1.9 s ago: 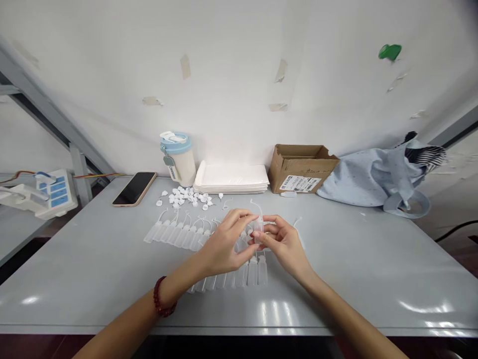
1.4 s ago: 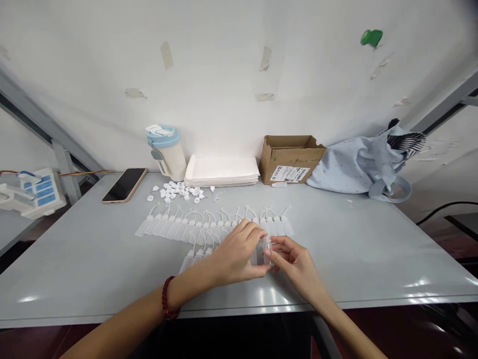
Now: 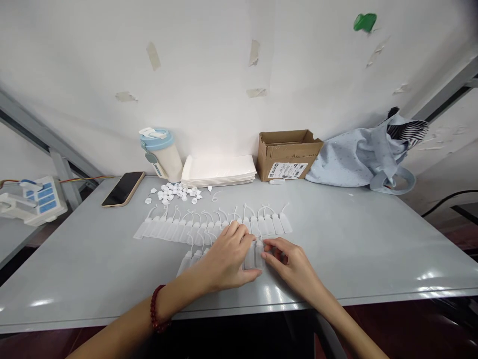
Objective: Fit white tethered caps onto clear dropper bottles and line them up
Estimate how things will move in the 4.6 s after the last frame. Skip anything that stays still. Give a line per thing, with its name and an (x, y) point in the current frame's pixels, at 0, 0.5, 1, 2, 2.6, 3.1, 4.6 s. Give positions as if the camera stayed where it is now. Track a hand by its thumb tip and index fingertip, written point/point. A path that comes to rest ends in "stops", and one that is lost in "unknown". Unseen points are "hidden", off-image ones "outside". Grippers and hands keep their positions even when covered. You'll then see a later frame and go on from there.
clear dropper bottle: (277, 182) (277, 182) (276, 181) (226, 224) (230, 224) (224, 226) (228, 229)
thin white plastic tether: (214, 197) (214, 194) (214, 191) (220, 219) (225, 220) (221, 222) (226, 219)
left hand: (259, 272)/(256, 246) (224, 212)/(221, 207) (212, 200)/(212, 204) (215, 221)/(221, 223) (224, 223)/(228, 220) (224, 220)/(225, 227) (227, 227)/(229, 230)
right hand: (264, 252)/(261, 246) (276, 203)/(273, 205) (276, 184)/(271, 182) (231, 229)/(218, 218) (235, 227)/(222, 220) (232, 232)/(216, 223) (227, 226)/(233, 220)

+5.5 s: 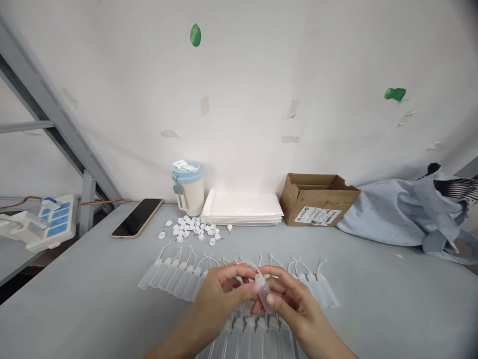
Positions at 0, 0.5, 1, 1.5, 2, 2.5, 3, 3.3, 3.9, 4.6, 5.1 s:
clear dropper bottle: (265, 296) (265, 293) (263, 295) (276, 285) (271, 283) (267, 284) (264, 291) (265, 292) (266, 298) stops
thin white plastic tether: (255, 268) (253, 268) (250, 270) (270, 261) (265, 261) (262, 261) (259, 268) (252, 270) (252, 274) stops
white needle cap: hidden hidden hidden hidden (210, 238) (254, 269) (259, 280) (258, 286) (259, 290) (259, 294) (258, 294)
left hand: (261, 285)/(262, 289) (262, 282)/(264, 288) (262, 283)/(264, 292) (213, 239)/(217, 236) (208, 241)/(212, 240) (255, 271)/(258, 266) (260, 280)/(262, 278) (259, 286)/(260, 284) (261, 295)/(270, 294) (261, 300)/(269, 297) (262, 299)/(265, 299)
right hand: (265, 292)/(253, 274) (266, 287)/(256, 281) (265, 293)/(254, 276) (276, 280)/(263, 268) (270, 277)/(261, 271) (267, 280)/(262, 279) (264, 289)/(265, 282) (267, 293)/(265, 283) (269, 287)/(269, 281) (269, 290)/(265, 283) (267, 289)/(264, 283)

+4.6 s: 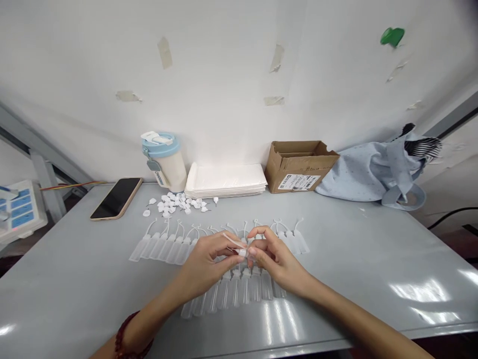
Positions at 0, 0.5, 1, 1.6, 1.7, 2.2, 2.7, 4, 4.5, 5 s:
clear dropper bottle: (249, 254) (249, 256) (250, 251) (252, 247) (252, 247) (252, 249) (252, 252) (255, 248) (277, 207) (292, 204)
thin white plastic tether: (234, 240) (234, 239) (244, 237) (238, 238) (237, 238) (232, 238) (234, 243) hidden hidden (283, 204)
white needle cap: (242, 252) (241, 253) (243, 249) (240, 244) (240, 245) (244, 249) (242, 252) (241, 246) (267, 200) (284, 199)
left hand: (244, 257)/(251, 254) (245, 256)/(247, 256) (249, 259)/(244, 266) (239, 240)/(237, 262) (239, 240)/(236, 264) (241, 254)/(244, 258) (242, 251)/(236, 271) (241, 247)/(240, 254) (219, 224)/(223, 223) (203, 218)/(211, 218)
right hand: (251, 249)/(248, 243) (249, 248)/(247, 243) (252, 251)/(250, 243) (251, 254)/(245, 242) (252, 254)/(244, 242) (252, 243)/(254, 259) (252, 253)/(248, 250) (251, 250)/(244, 250) (275, 208)/(270, 208) (292, 202)/(290, 194)

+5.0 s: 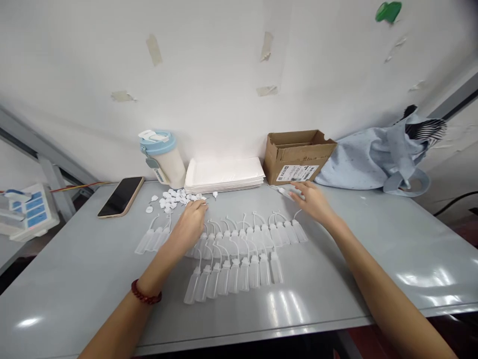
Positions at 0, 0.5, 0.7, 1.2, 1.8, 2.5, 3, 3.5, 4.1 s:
clear dropper bottle: (300, 231) (300, 231) (301, 231) (302, 220) (259, 223) (257, 231) (251, 232) (257, 235) (249, 239)
white needle cap: hidden (202, 210) (201, 209) (200, 205) (237, 223) (245, 229) (244, 231) (245, 233) (246, 239)
left hand: (203, 212)/(210, 212) (199, 212)/(206, 211) (200, 210)/(205, 210) (203, 207)/(204, 204) (239, 222)/(243, 218) (246, 231)/(246, 228) (245, 234)/(246, 230) (247, 236)/(248, 232) (248, 242)/(253, 238)
right hand: (290, 193)/(288, 186) (300, 221)/(298, 220) (299, 225)/(297, 224) (299, 218)/(299, 220) (259, 225)/(256, 221) (253, 234)/(251, 227) (254, 235)/(243, 229) (252, 239)/(246, 236) (255, 239)/(248, 242)

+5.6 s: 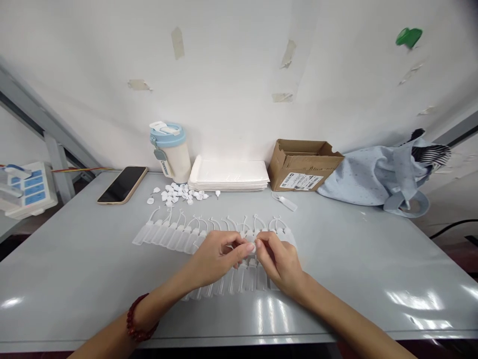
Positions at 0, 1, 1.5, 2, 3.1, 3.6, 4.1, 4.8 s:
clear dropper bottle: (255, 247) (257, 251) (257, 252) (258, 251) (255, 242) (304, 192) (299, 200) (296, 201)
white needle cap: (251, 246) (251, 251) (252, 253) (253, 252) (245, 240) (301, 185) (292, 196) (288, 198)
white needle cap: (217, 193) (217, 193) (217, 193) (217, 193) (217, 193) (218, 194) (224, 195) (220, 222)
left hand: (254, 245)/(252, 256) (254, 256)/(251, 265) (254, 252)/(246, 268) (253, 257)/(253, 260) (244, 244)/(246, 251) (219, 200)/(216, 207) (227, 198)/(221, 204) (220, 223)/(217, 228)
right hand: (260, 243)/(257, 248) (257, 237)/(257, 246) (258, 238)/(255, 243) (257, 234)/(255, 241) (252, 242)/(250, 251) (304, 193)/(295, 193) (302, 197)/(295, 191) (292, 252)/(282, 227)

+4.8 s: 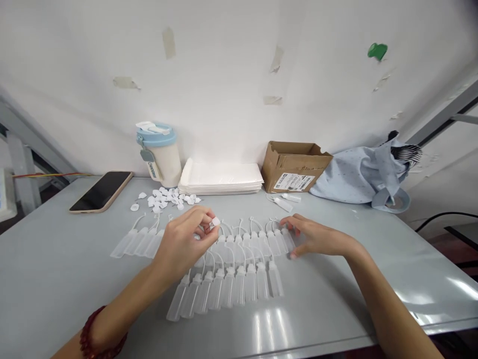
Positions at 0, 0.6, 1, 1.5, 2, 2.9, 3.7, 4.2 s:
clear dropper bottle: (289, 240) (279, 224) (256, 245) (256, 253) (255, 258) (256, 259) (254, 250) (254, 250)
white needle cap: (215, 221) (230, 240) (239, 249) (242, 253) (246, 255) (247, 256) (238, 248) (240, 250)
left hand: (215, 225)/(212, 230) (233, 244)/(227, 244) (241, 255)/(238, 253) (247, 257)/(245, 255) (247, 260)/(253, 253) (249, 257)/(252, 258) (245, 244)/(241, 255) (245, 252)/(249, 253)
right hand: (291, 253)/(279, 228) (276, 229)/(267, 215) (256, 251)/(245, 237) (259, 259)/(244, 242) (252, 255)/(248, 259) (254, 249)/(251, 257) (254, 261)/(248, 241) (258, 243)/(258, 261)

